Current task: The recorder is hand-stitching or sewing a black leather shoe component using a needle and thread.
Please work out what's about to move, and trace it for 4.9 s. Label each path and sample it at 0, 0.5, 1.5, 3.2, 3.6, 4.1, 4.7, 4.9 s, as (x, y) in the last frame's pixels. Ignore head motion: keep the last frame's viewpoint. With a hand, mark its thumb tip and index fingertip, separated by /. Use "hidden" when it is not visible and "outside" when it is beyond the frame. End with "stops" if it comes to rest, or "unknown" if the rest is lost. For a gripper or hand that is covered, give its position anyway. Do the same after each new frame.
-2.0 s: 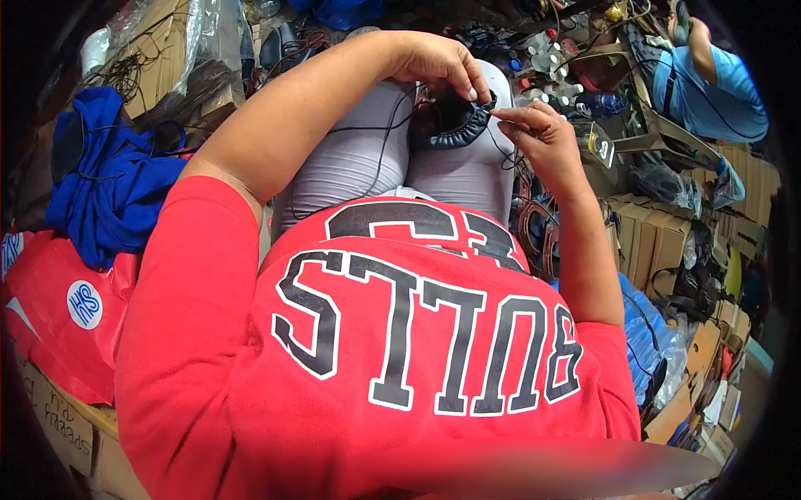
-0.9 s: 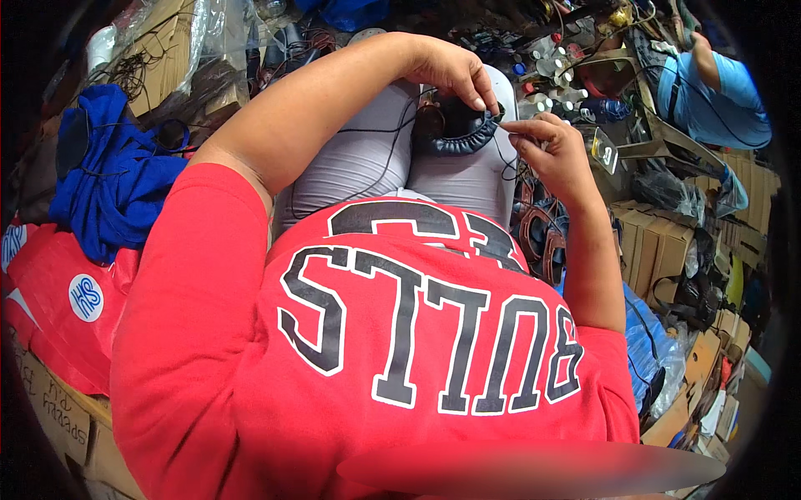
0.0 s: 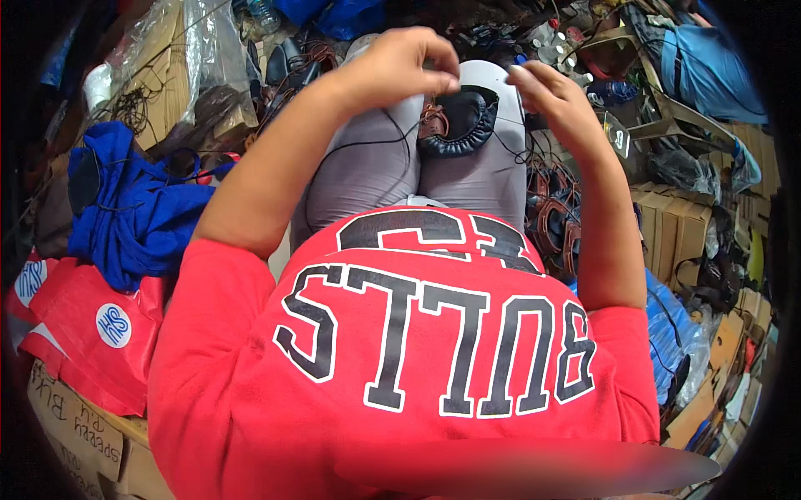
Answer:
black and brown leather shoe upper: (457, 125) (490, 137) (464, 131) (467, 136) stops
left hand: (450, 89)/(450, 79) (471, 140)/(473, 129) (492, 113)/(503, 111) (492, 124)/(505, 121) stops
right hand: (511, 72)/(504, 84) (518, 121)/(524, 137) (520, 147)/(514, 130) (524, 140)/(514, 131) stops

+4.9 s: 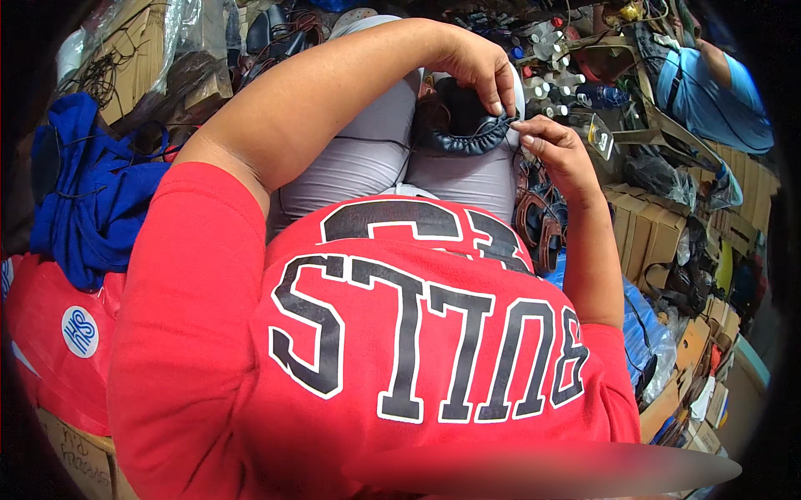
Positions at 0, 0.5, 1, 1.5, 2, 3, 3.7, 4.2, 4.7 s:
black and brown leather shoe upper: (461, 126) (475, 139) (493, 151) (490, 149) (487, 148) (502, 143) (496, 121) (501, 131) (480, 131)
sewing needle with black thread: (511, 124) (530, 149) (546, 163) (541, 167) (531, 152) (524, 154) hidden hidden hidden
left hand: (494, 119)/(506, 115) (520, 144)/(528, 141) (539, 157)/(543, 152) (530, 154)/(537, 154) (535, 152)/(538, 145) (463, 176)/(484, 166) (484, 173)/(490, 171) (473, 171)/(486, 162) (434, 144)/(461, 112)
right hand: (523, 141)/(512, 129) (541, 165)/(531, 152) (552, 177)/(545, 165) (545, 186)/(538, 172) (541, 171)/(541, 160) (554, 159)/(548, 149) (539, 169)/(532, 173) (535, 165)/(530, 170) (525, 138)/(521, 146)

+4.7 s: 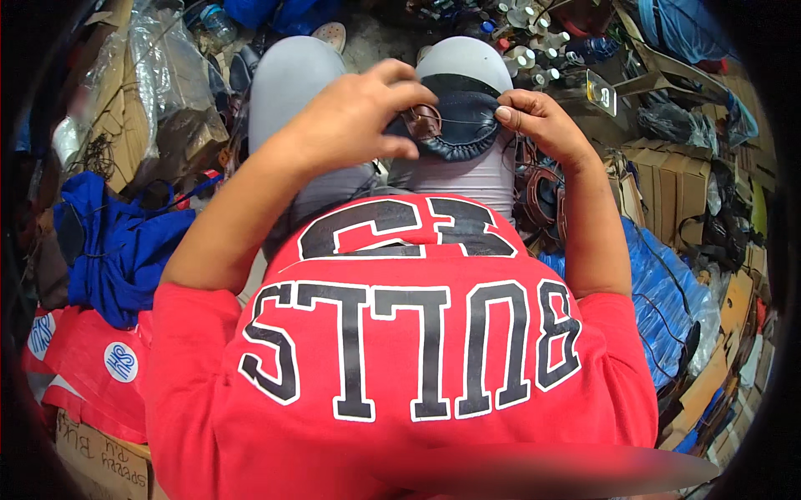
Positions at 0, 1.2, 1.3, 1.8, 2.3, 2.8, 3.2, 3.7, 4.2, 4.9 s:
black and brown leather shoe upper: (451, 119) (453, 110) (453, 109) (460, 110) (472, 113) (470, 117) (470, 119) (479, 111) (505, 110) (424, 83)
left hand: (403, 144)/(421, 106) (491, 59)/(489, 50) (492, 59)/(490, 51) (500, 56)/(496, 48) (504, 134)/(491, 98) (508, 125)/(491, 92) (510, 125)/(493, 90) (500, 131)/(495, 97) (471, 149)/(488, 120) unknown
right hand: (496, 113)/(499, 123) (511, 78)/(495, 81) (511, 79)/(495, 83) (514, 82)/(498, 88) (518, 88)/(504, 95) (518, 87)/(506, 93) (516, 89)/(504, 93) (548, 98)/(538, 107) (531, 90)/(527, 83) (475, 96)/(478, 107)

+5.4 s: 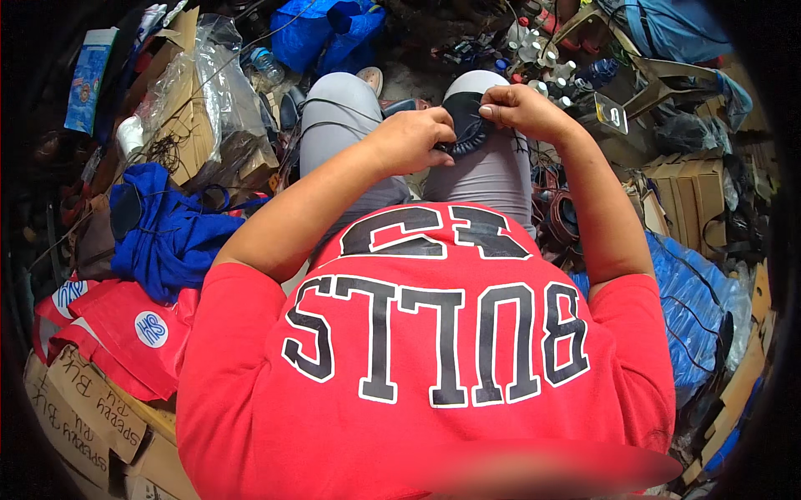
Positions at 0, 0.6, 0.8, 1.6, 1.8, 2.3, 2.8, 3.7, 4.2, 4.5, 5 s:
black and brown leather shoe upper: (461, 125) (435, 127) (435, 127) (435, 131) (436, 131) (440, 120) (438, 120) (461, 118) (451, 111) (451, 103) (467, 118)
sewing needle with black thread: hidden hidden hidden hidden hidden (460, 125) (457, 123) (499, 135) (476, 122) (465, 46) (628, 121)
left hand: (446, 164)/(450, 142) (441, 97)/(444, 94) (456, 106)/(455, 105) (432, 124)/(434, 118) (432, 126)/(433, 115) (436, 136)/(434, 117) (435, 136)/(432, 118) (485, 140)/(483, 131) (472, 139)/(469, 131) (468, 127)/(464, 119) (480, 134)/(469, 117)
right hand: (479, 111)/(486, 117) (460, 96)/(474, 113) (473, 111)/(490, 123) (458, 109)/(473, 113) (460, 106)/(469, 109) (474, 132)/(469, 125) (469, 128)/(464, 123) (503, 142)/(501, 138) (474, 119)/(477, 115) (457, 39)/(464, 42) (642, 141)/(639, 125)

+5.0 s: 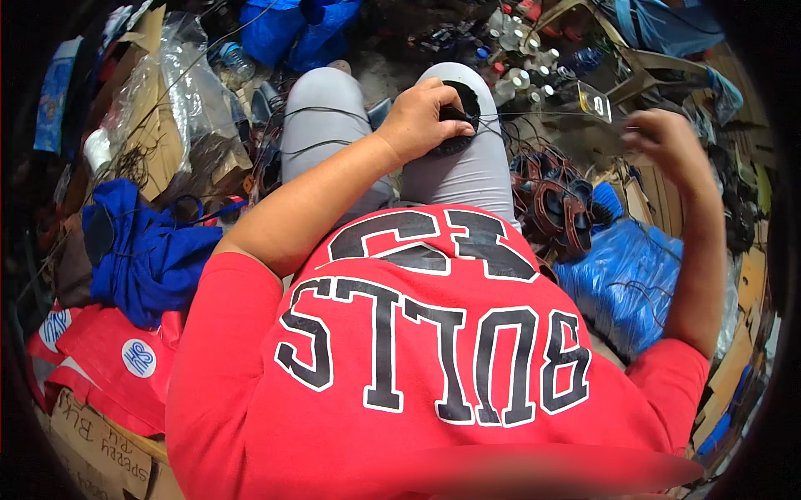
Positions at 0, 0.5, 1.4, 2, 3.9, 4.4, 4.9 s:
sewing needle with black thread: (621, 120) (583, 121) (498, 130) (488, 130) (509, 134) (495, 131) (488, 129)
left hand: (468, 131)/(456, 113) (491, 134)/(484, 119) (484, 141)/(474, 129) stops
right hand: (635, 141)/(632, 124) (764, 234)/(764, 222) (512, 139)/(510, 132) (489, 130)/(488, 120) (527, 150)/(524, 140) (507, 143)/(504, 136) (493, 137)/(494, 135)

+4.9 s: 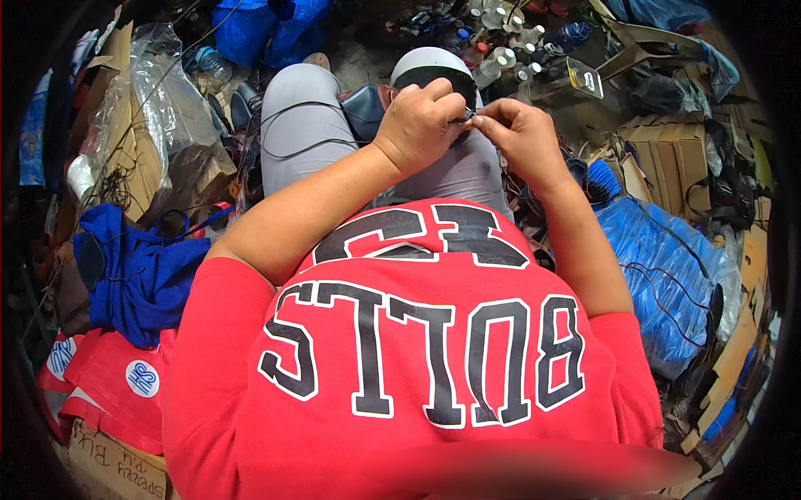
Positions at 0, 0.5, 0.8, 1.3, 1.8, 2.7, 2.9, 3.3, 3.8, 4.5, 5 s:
black and brown leather shoe upper: (433, 92) (424, 89) (431, 87) (433, 124) (431, 122) (427, 128) (426, 128) (424, 128) (426, 125) (432, 100) (427, 98)
sewing needle with black thread: (472, 114) (465, 101) (477, 7) (727, 183) (492, 104) (475, 112) (475, 113) (473, 110) (474, 107) (473, 107) (465, 106)
left hand: (469, 127)/(455, 119) (468, 129)/(457, 120) (466, 128)/(455, 113) (459, 116)/(472, 103) (450, 105)/(474, 108) (456, 117)/(468, 107) (457, 117)/(469, 108) (464, 112)/(471, 107) (470, 105)/(473, 101) (444, 121)/(449, 108) (451, 129)/(456, 118)
right hand: (478, 122)/(479, 120) (466, 108)/(463, 94) (483, 2)/outside (720, 188)/(722, 181) (508, 100)/(506, 112) (490, 123)/(487, 113) (492, 122)/(487, 112) (485, 118)/(480, 112) (481, 121)/(475, 110) (481, 118)/(479, 110) (480, 112)/(474, 103)

